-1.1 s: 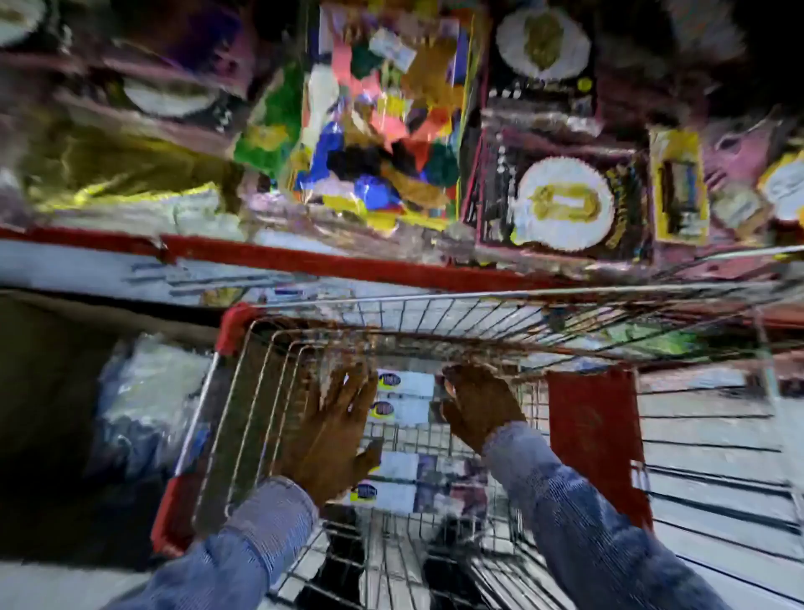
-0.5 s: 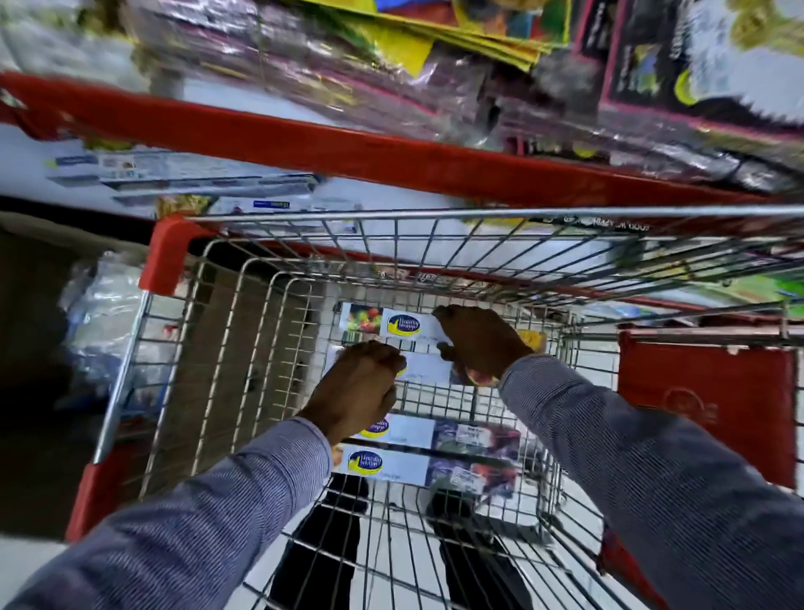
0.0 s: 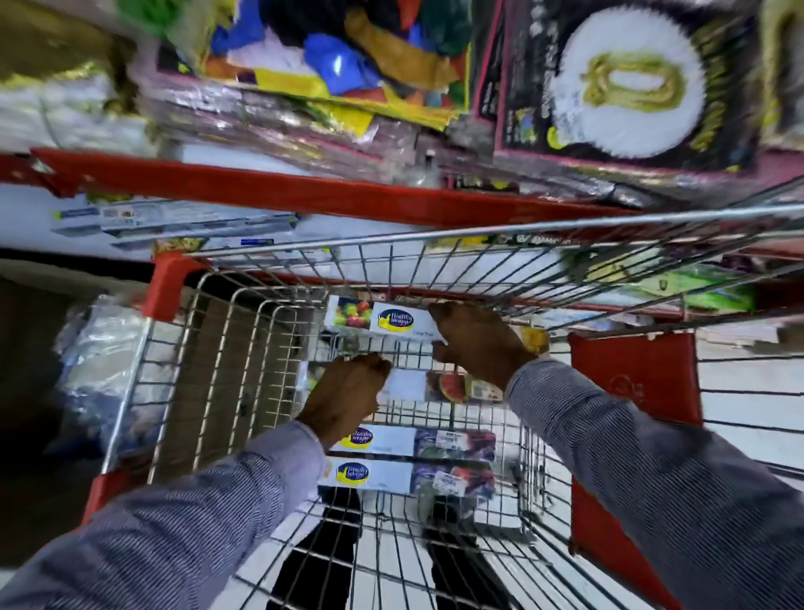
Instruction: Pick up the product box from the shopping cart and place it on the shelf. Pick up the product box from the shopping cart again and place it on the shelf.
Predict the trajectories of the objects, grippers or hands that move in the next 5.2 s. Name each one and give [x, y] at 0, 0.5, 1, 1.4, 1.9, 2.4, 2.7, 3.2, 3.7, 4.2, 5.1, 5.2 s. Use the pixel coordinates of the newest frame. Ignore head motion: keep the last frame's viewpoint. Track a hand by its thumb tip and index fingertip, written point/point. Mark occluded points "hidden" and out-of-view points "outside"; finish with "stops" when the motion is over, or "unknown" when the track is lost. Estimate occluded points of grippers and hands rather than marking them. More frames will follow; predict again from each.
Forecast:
white cling film box with fruit pictures: [436, 326] [534, 106] hidden hidden hidden hidden hidden hidden hidden hidden hidden hidden
white cling film box with fruit pictures: [402, 384] [405, 418] hidden hidden hidden hidden hidden hidden hidden hidden hidden hidden
white food wrap box with purple end: [406, 441] [406, 441] [406, 441] [406, 441] [406, 441] [406, 441] [406, 441] [406, 441] [406, 441] [397, 441] [439, 364] [444, 338]
white food wrap box with purple end: [403, 477] [403, 477] [403, 477] [403, 477] [403, 477] [403, 477] [403, 477] [403, 477] [403, 477] [403, 477] [395, 449] [394, 442]
left hand: [355, 411]/[368, 379] [277, 555]/[299, 370] unknown
right hand: [435, 343]/[432, 304] [658, 184]/[653, 70] unknown

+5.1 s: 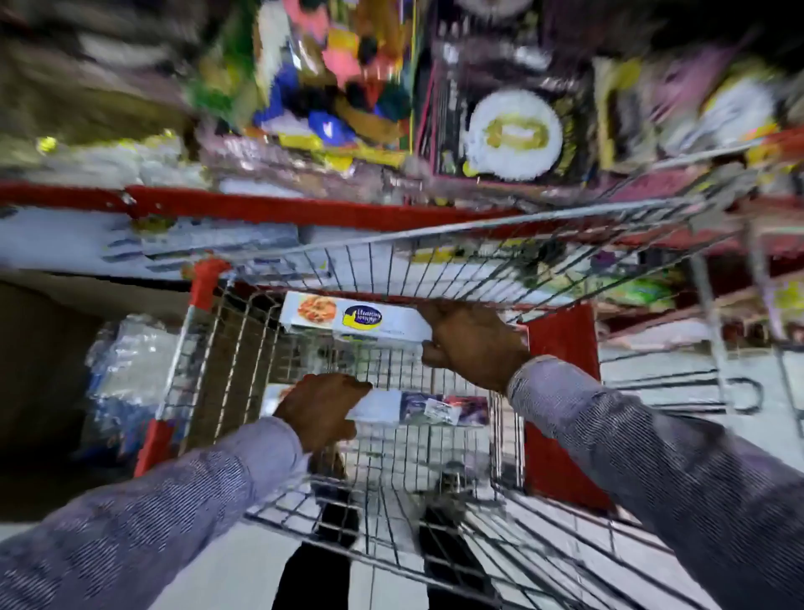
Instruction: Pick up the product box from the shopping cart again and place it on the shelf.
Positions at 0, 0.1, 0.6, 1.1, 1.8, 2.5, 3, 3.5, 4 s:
white food wrap box with purple end: [402, 323] [397, 290] hidden hidden hidden hidden hidden hidden hidden
white food wrap box with purple end: [377, 405] [372, 382] outside hidden hidden outside outside outside outside
left hand: [357, 431]/[366, 386] [343, 423]/[350, 369] outside unknown
right hand: [423, 342]/[420, 306] [425, 306]/[419, 264] unknown

